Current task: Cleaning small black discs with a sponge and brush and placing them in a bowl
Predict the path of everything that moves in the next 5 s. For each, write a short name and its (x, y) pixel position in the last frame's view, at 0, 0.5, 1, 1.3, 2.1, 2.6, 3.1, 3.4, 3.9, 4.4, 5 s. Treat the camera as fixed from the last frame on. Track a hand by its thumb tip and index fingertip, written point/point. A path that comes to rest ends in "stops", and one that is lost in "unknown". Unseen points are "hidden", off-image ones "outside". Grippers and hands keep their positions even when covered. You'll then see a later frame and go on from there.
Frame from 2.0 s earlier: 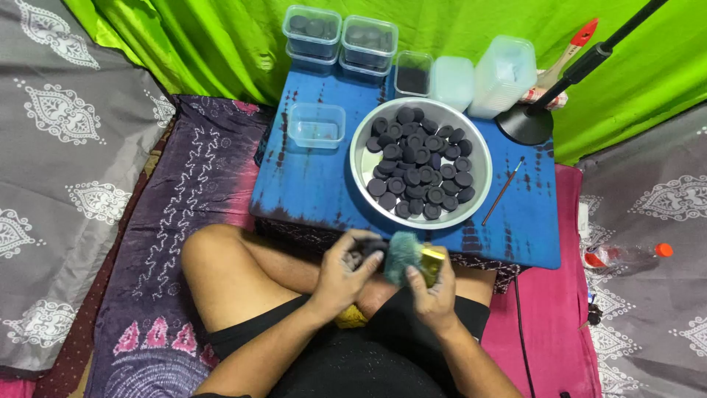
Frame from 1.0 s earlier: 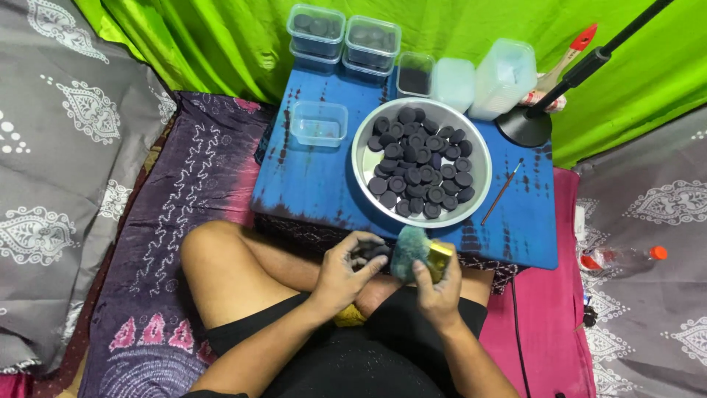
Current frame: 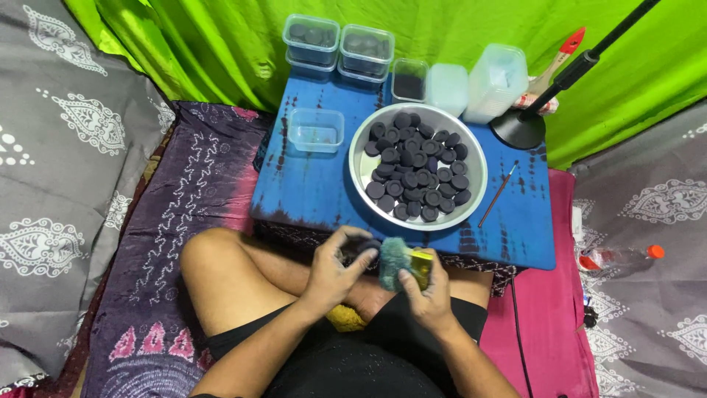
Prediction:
gold-handled brush with fluffy green head: (405, 265) (417, 255) (400, 264) (414, 260) (418, 261) (403, 273) (421, 262) (414, 271) (427, 261) (415, 266) (423, 266)
small black disc: (369, 248) (377, 257) (369, 246) (376, 259) (378, 264) (369, 254) (382, 267) (379, 263) (390, 269) (384, 260) (387, 267)
left hand: (375, 251)/(370, 238) (384, 261)/(381, 247) (379, 256)/(377, 233) (389, 273)/(380, 250) (394, 277)/(385, 254) (379, 268)/(373, 245) (392, 282)/(385, 262) (392, 275)/(383, 255) (397, 287)/(392, 262) (389, 274)/(386, 252) (396, 277)/(391, 258)
right hand: (402, 271)/(407, 257) (415, 259)/(422, 247) (395, 268)/(405, 260) (412, 266)/(421, 248) (414, 265)/(421, 254) (400, 280)/(403, 267) (419, 269)/(428, 255) (412, 279)/(418, 264) (424, 268)/(430, 254) (412, 274)/(419, 261) (418, 275)/(427, 258)

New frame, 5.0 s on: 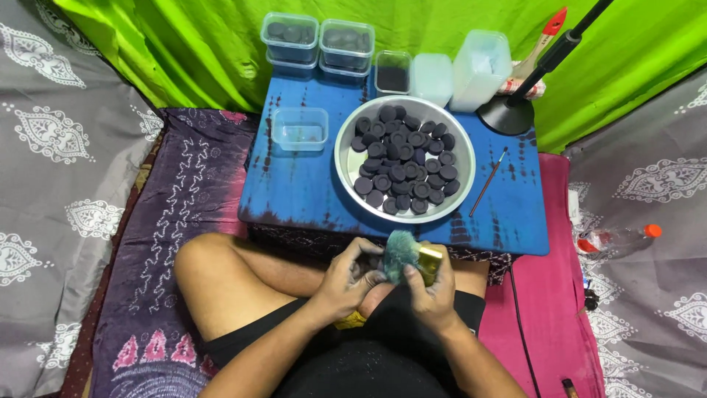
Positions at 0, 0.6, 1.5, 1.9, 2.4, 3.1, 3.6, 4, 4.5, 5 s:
gold-handled brush with fluffy green head: (412, 259) (393, 266) (412, 260) (417, 257) (405, 262) (408, 268) (400, 275) (408, 262) (411, 244) (394, 273)
small black disc: (374, 262) (362, 247) (373, 264) (377, 268) (367, 254) (369, 253) (364, 252) (369, 250) (372, 246) (360, 258)
left hand: (383, 271)/(379, 253) (369, 257)/(368, 236) (383, 277)/(379, 257) (380, 283)/(381, 260) (378, 267)/(375, 244) (382, 264)/(377, 244) (374, 263)/(376, 240) (382, 256)/(380, 238) (383, 253)/(382, 236) (361, 247)/(371, 248)
right hand: (408, 268)/(416, 250) (390, 277)/(399, 261) (411, 266)/(415, 249) (413, 265)/(425, 247) (402, 270)/(410, 257) (405, 279)/(414, 260) (396, 282)/(406, 271) (403, 268)/(413, 259) (408, 250)/(418, 239) (391, 282)/(399, 265)

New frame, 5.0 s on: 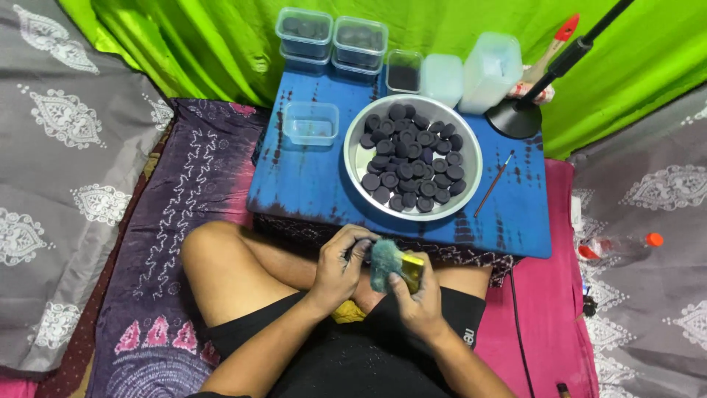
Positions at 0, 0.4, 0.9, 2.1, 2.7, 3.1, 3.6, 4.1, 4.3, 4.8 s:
gold-handled brush with fluffy green head: (397, 268) (424, 261) (408, 246) (379, 199) (366, 225) (377, 226) (381, 224) (380, 232) (387, 226) (388, 223)
small black disc: (366, 250) (388, 258) (373, 237) (348, 206) (341, 203) (343, 211) (348, 215) (351, 217) (354, 217) (359, 223)
left hand: (367, 239)/(377, 241) (393, 265)/(400, 245) (378, 245)/(380, 229) (359, 214)/(358, 198) (349, 206)/(353, 189) (350, 217)/(355, 203) (351, 214)/(359, 201) (356, 218)/(365, 210) (352, 217)/(364, 212) (367, 235)/(368, 214)
right hand: (393, 276)/(402, 259) (419, 267)/(429, 253) (403, 257)/(413, 243) (378, 212)/(390, 200) (365, 239)/(374, 227) (377, 242)/(389, 226) (382, 237)/(394, 222) (377, 246)/(388, 234) (383, 235)/(396, 224) (384, 231)/(391, 223)

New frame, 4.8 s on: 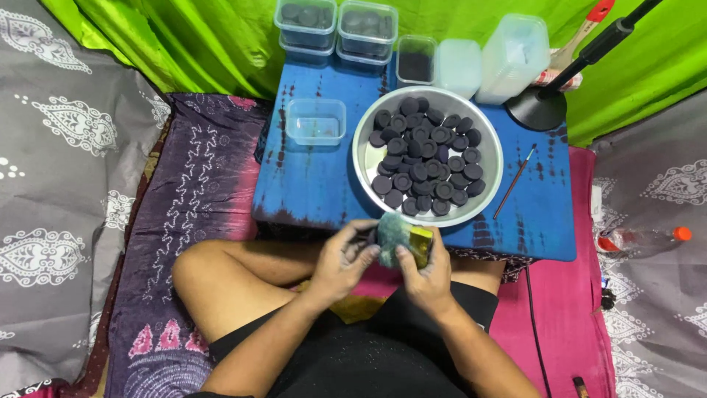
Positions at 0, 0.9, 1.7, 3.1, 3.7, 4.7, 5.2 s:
gold-handled brush with fluffy green head: (404, 241) (406, 237) (397, 242) (548, 195) (532, 208) stops
small black disc: (372, 235) (374, 241) (364, 229) (338, 195) (336, 194) (413, 187) (414, 185)
left hand: (381, 249)/(382, 225) (389, 252)/(382, 225) (376, 236)/(379, 215) (330, 200)/(340, 180) (326, 190)/(335, 180) (409, 176)/(410, 180) (406, 176)/(409, 174)
right hand: (399, 245)/(406, 235) (403, 246)/(414, 235) (393, 249)/(405, 238) (547, 231)/(569, 185) (433, 211)/(426, 196) (414, 189)/(413, 183) (418, 185)/(417, 170)

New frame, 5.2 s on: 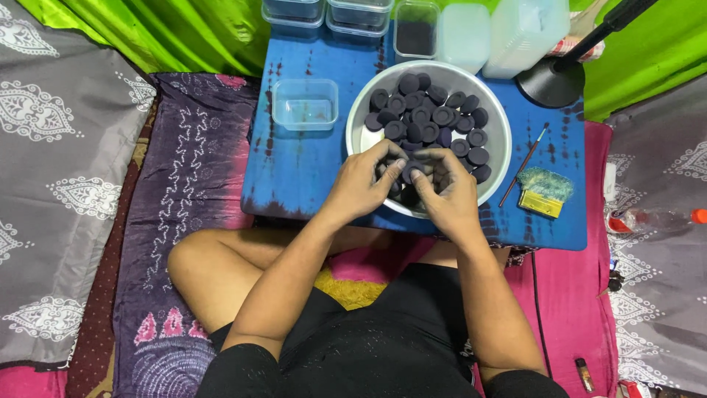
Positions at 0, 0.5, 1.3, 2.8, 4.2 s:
small black disc: (413, 171) (414, 175) (415, 170) (345, 121) (297, 105)
left hand: (403, 162)/(408, 159) (413, 186)/(418, 159) (411, 183)/(413, 154) (313, 145)/(295, 84) (297, 142)/(285, 82)
right hand: (418, 171)/(417, 154) (423, 161)/(423, 166) (431, 160)/(418, 164) (352, 123)/(354, 110) (321, 108)/(325, 105)

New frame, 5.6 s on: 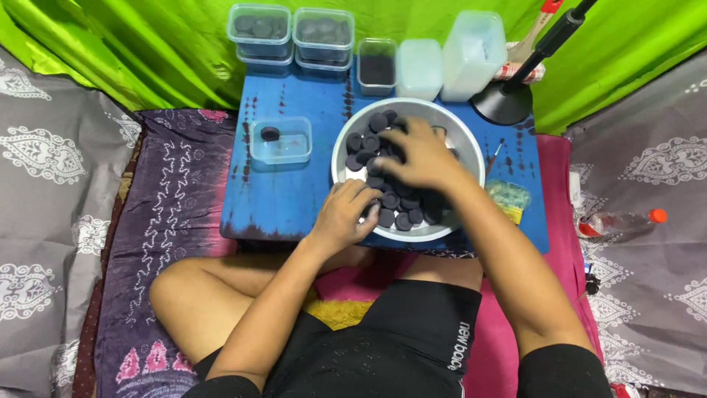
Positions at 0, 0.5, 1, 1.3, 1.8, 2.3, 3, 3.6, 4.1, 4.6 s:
gold-handled brush with fluffy green head: (509, 202) (509, 202) (509, 202) (503, 172) (472, 142) (472, 142) (472, 142) (472, 142) (472, 142) hidden
left hand: (378, 206)/(380, 197) (368, 183)/(372, 170) (376, 110)/(381, 103) (371, 117)/(375, 108) (364, 101)/(366, 98) (360, 96)/(361, 96) (346, 88)/(349, 84) (357, 95)/(358, 94) (372, 126)/(373, 115) (387, 163)/(407, 135)
right hand: (376, 164)/(381, 138) (425, 174)/(421, 151) (489, 240)/(502, 187) (506, 195)/(511, 157) (390, 155)/(383, 137) (387, 156)/(389, 127) (375, 61)/(379, 53) (398, 125)/(397, 87) (420, 206)/(414, 157) (453, 96)/(446, 91)

